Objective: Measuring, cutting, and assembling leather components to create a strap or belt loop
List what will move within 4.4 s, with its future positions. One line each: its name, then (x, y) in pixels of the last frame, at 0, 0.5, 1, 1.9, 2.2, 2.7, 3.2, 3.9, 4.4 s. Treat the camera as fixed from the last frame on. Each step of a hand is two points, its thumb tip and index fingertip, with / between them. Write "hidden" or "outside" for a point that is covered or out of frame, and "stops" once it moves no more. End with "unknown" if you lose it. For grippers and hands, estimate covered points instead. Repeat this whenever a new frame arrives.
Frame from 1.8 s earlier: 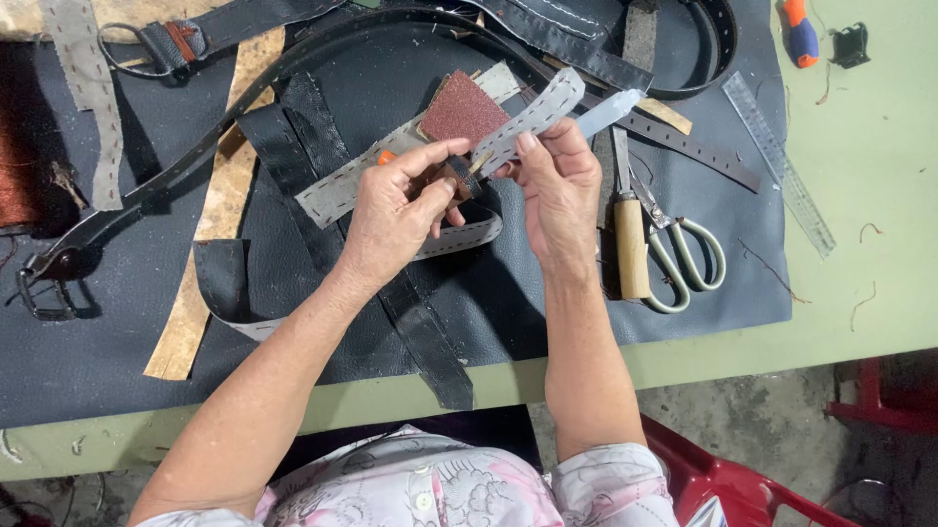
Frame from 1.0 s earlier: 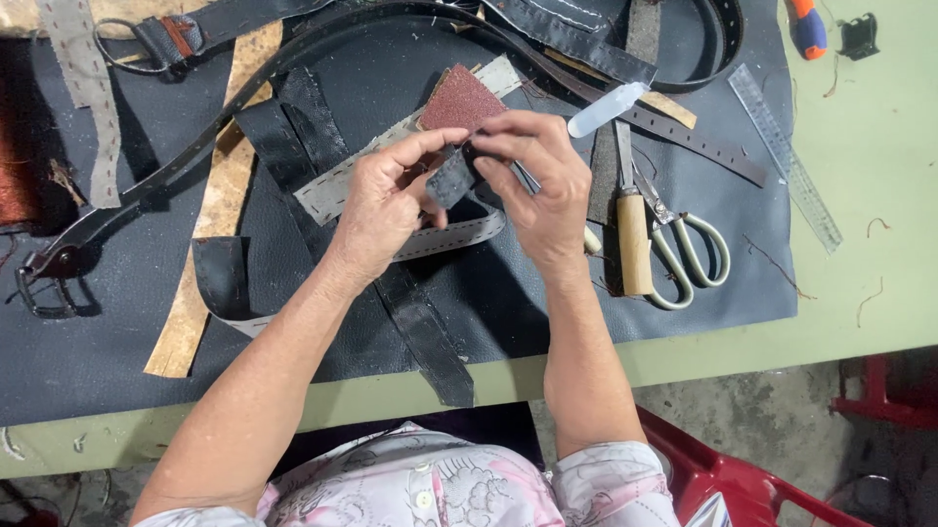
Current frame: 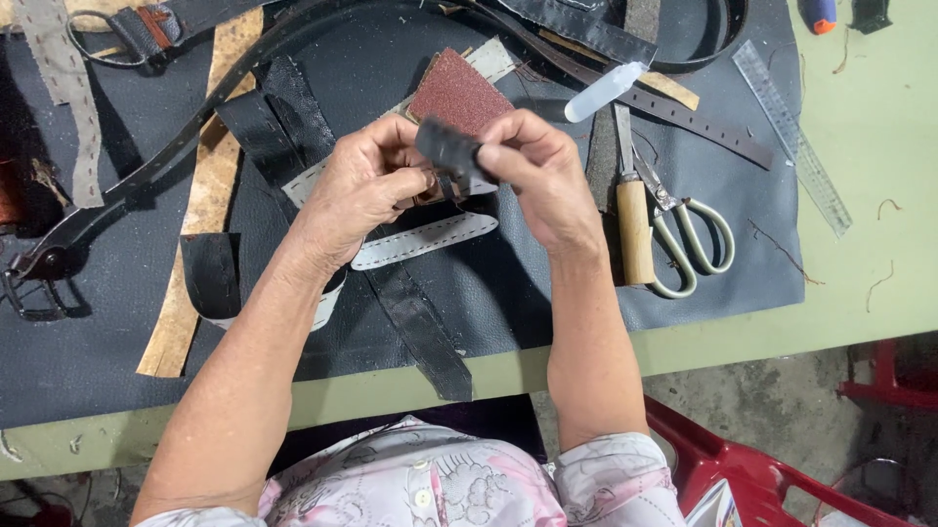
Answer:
black stitched leather strap with grey underside and brown tab: (453, 164) (452, 178) (459, 165) (456, 169) (449, 178) (425, 185) stops
left hand: (439, 176)/(443, 147) (416, 158)/(452, 148) (444, 163)/(446, 147) (447, 170)/(445, 169) (443, 168)/(440, 169) (430, 144)/(429, 145) (431, 145)/(430, 147) (433, 150)/(431, 156) (443, 154)/(442, 160)
right hand: (481, 154)/(482, 141) (522, 122)/(512, 91) (507, 117)/(481, 120) (474, 144)/(477, 132) (447, 162)/(439, 155) (445, 162)/(436, 156) (441, 165)/(428, 168) (453, 152)/(439, 153) (449, 157)/(458, 144)

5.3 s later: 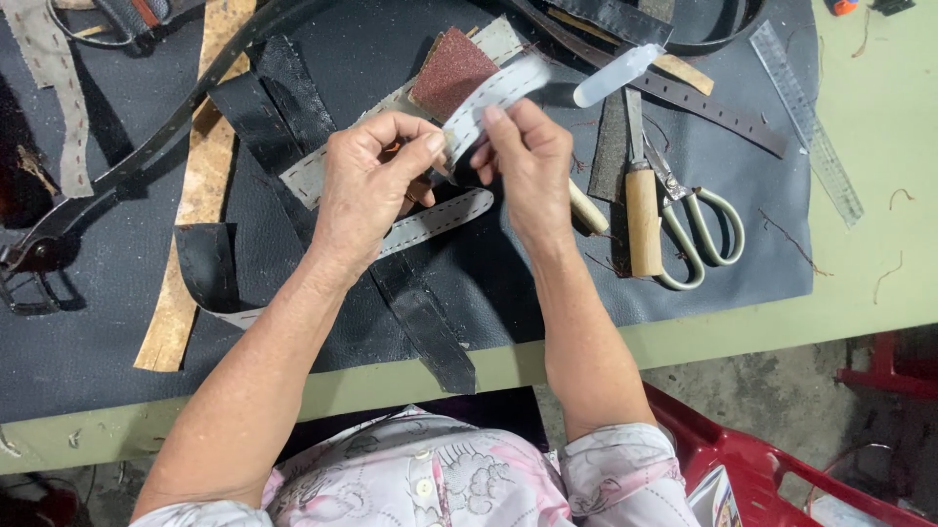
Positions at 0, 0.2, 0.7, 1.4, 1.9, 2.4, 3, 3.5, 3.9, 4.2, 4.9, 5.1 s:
black stitched leather strap with grey underside and brown tab: (453, 157) (450, 151) (429, 153) (422, 164) (417, 174) (426, 185) (405, 181) (402, 186) (406, 181) (415, 188) stops
metal scissors with pale green handles: (683, 203) (683, 203) (683, 203) (683, 205) (719, 251) (517, 218) (448, 185) (445, 186) (492, 181) (450, 197) stops
left hand: (444, 139)/(446, 141) (423, 121)/(442, 134) (415, 123)/(414, 117) (405, 129)/(418, 117) (409, 130)/(415, 132) (412, 135)/(417, 135) (399, 127)/(399, 126) (401, 135)/(397, 134) (403, 131)/(400, 125) (409, 135)/(404, 131) (414, 141)/(410, 139) (426, 141)/(423, 138)
right hand: (490, 109)/(475, 117) (472, 118)/(465, 139) (501, 122)/(504, 125) (685, 260)/(705, 194) (722, 284)/(750, 233) (473, 248)/(530, 161) (409, 239)/(459, 144) (406, 242)/(459, 148) (438, 227)/(497, 144) (403, 252)/(468, 160) stops

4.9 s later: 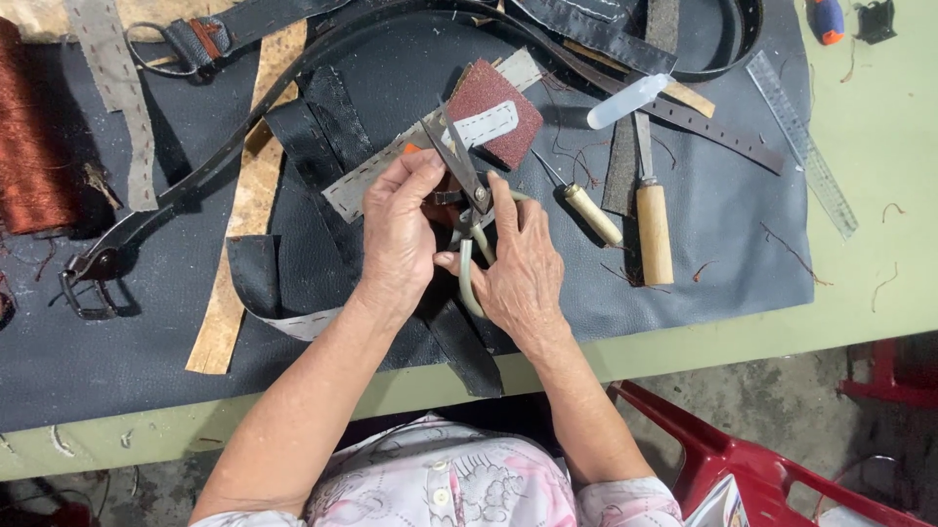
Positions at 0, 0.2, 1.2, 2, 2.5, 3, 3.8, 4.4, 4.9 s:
black stitched leather strap with grey underside and brown tab: (444, 205) (449, 207) (465, 218) (454, 214) (464, 223) stops
metal scissors with pale green handles: (478, 209) (482, 209) (499, 215) (529, 227) (502, 226) (493, 225) (496, 225) (493, 220) (491, 219)
left hand: (446, 160)/(443, 158) (459, 160)/(456, 157) (476, 168)/(473, 161) (467, 177)/(464, 166) (485, 179)/(479, 172) (475, 182)/(470, 175) (472, 182)/(468, 179) (471, 174)/(467, 166) (469, 183)/(468, 176)
right hand: (436, 259)/(495, 175) (439, 257)/(499, 177) (452, 254)/(503, 184) (470, 275)/(538, 190) (447, 284)/(516, 191) (440, 284)/(513, 193) (441, 278)/(513, 190) (435, 289)/(510, 180) (435, 277)/(511, 183)

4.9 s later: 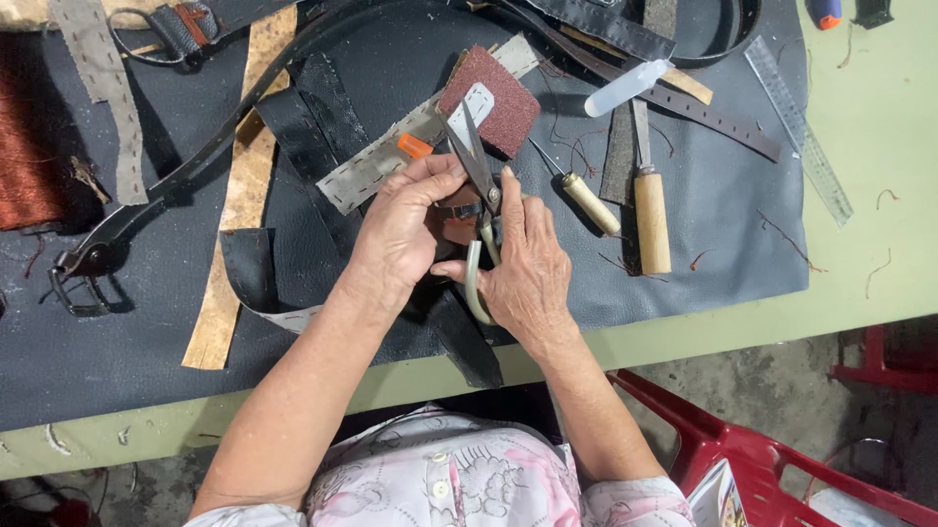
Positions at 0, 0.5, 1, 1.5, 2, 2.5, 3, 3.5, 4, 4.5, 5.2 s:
black stitched leather strap with grey underside and brown tab: (459, 218) (454, 213) (456, 212) (456, 213) (458, 211) (460, 212) (460, 208) (460, 200) (480, 191) (510, 189) (519, 150)
metal scissors with pale green handles: (488, 209) (487, 205) (485, 204) (486, 207) (487, 204) (486, 205) (486, 202) (484, 200) (512, 193) (534, 192) (650, 238)
left hand: (466, 173)/(465, 166) (461, 163)/(457, 156) (457, 167)/(456, 161) (453, 162)/(453, 161) (455, 158)/(456, 156) (459, 160)/(459, 160) (461, 157)/(458, 156) (456, 150)/(455, 149) (478, 139)/(473, 135) (515, 136)/(509, 135) (536, 164)/(530, 154)
right hand: (433, 268)/(509, 173) (432, 277)/(505, 166) (433, 260)/(504, 169) (437, 256)/(501, 172) (431, 261)/(503, 169) (432, 256)/(497, 167) (436, 240)/(494, 173) (441, 230)/(494, 174) (455, 239)/(521, 158) (477, 229)/(536, 156) (622, 319)/(619, 188)

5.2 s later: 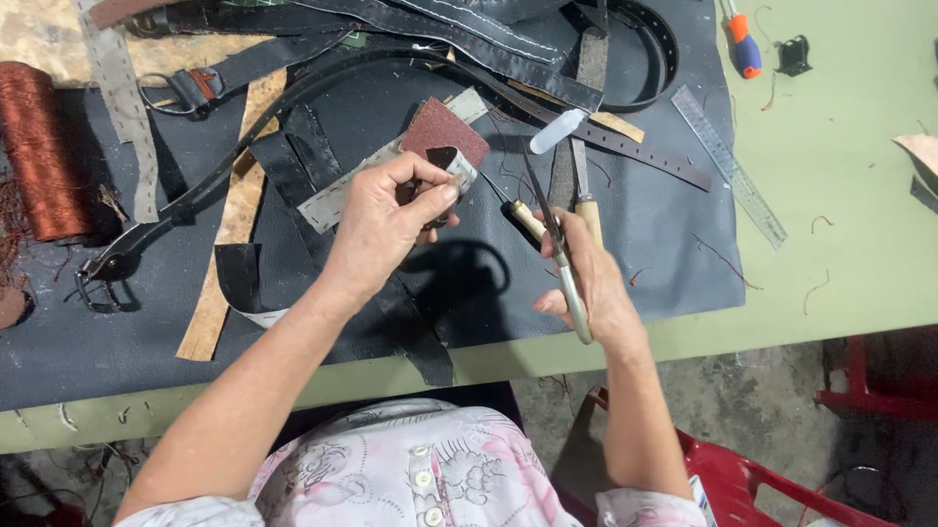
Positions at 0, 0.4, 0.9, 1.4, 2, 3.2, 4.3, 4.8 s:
black stitched leather strap with grey underside and brown tab: (446, 179) (437, 193) (429, 236) (411, 235) (392, 220) (380, 208) stops
metal scissors with pale green handles: (561, 249) (544, 238) (480, 230) (472, 222) (469, 221) (485, 255) (480, 254) (499, 243)
left hand: (459, 189)/(456, 181) (457, 204)/(457, 176) (433, 258)/(442, 175) (397, 218)/(370, 217) (416, 233)/(402, 246) (425, 222)/(399, 201) (422, 234)/(401, 211) (428, 226)/(408, 204)
right hand: (532, 313)/(544, 209) (509, 255)/(524, 213) (451, 253)/(457, 215) (445, 242)/(448, 215) (433, 236)/(443, 208) (460, 319)/(490, 236) (452, 302)/(481, 235) (457, 252)/(477, 212)

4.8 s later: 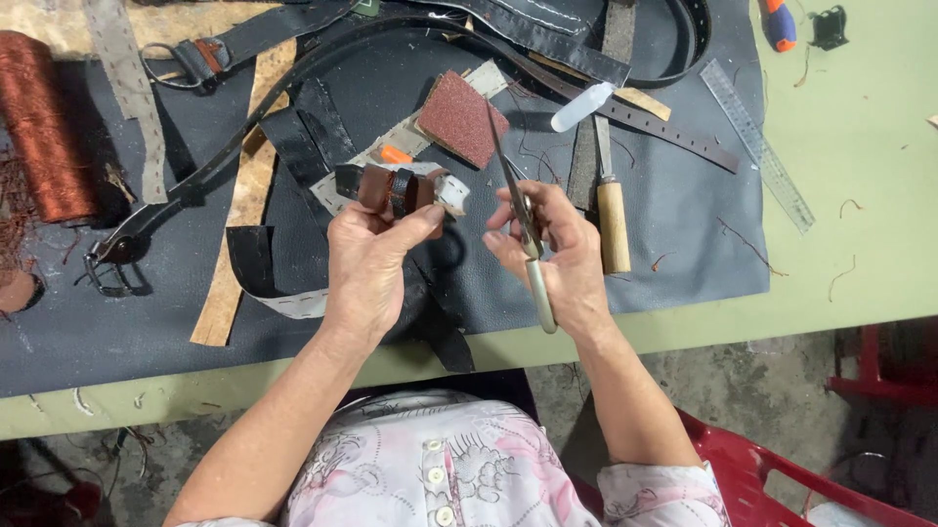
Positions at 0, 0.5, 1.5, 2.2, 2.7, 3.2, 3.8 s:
black stitched leather strap with grey underside and brown tab: (400, 190) (404, 204) (368, 196) (366, 198) stops
metal scissors with pale green handles: (525, 227) (490, 217) (501, 237) (480, 236) (477, 239) (478, 242) (478, 248)
left hand: (449, 208)/(429, 185) (458, 224)/(429, 180) (424, 207)/(399, 183) (420, 214)/(396, 188) (430, 207)/(392, 187) (424, 209)/(389, 184) (434, 216)/(400, 189)
right hand: (480, 236)/(501, 193) (453, 234)/(460, 191) (472, 314)/(498, 218) (453, 317)/(477, 217) (451, 318)/(473, 217) (449, 310)/(474, 220) (442, 310)/(475, 229)

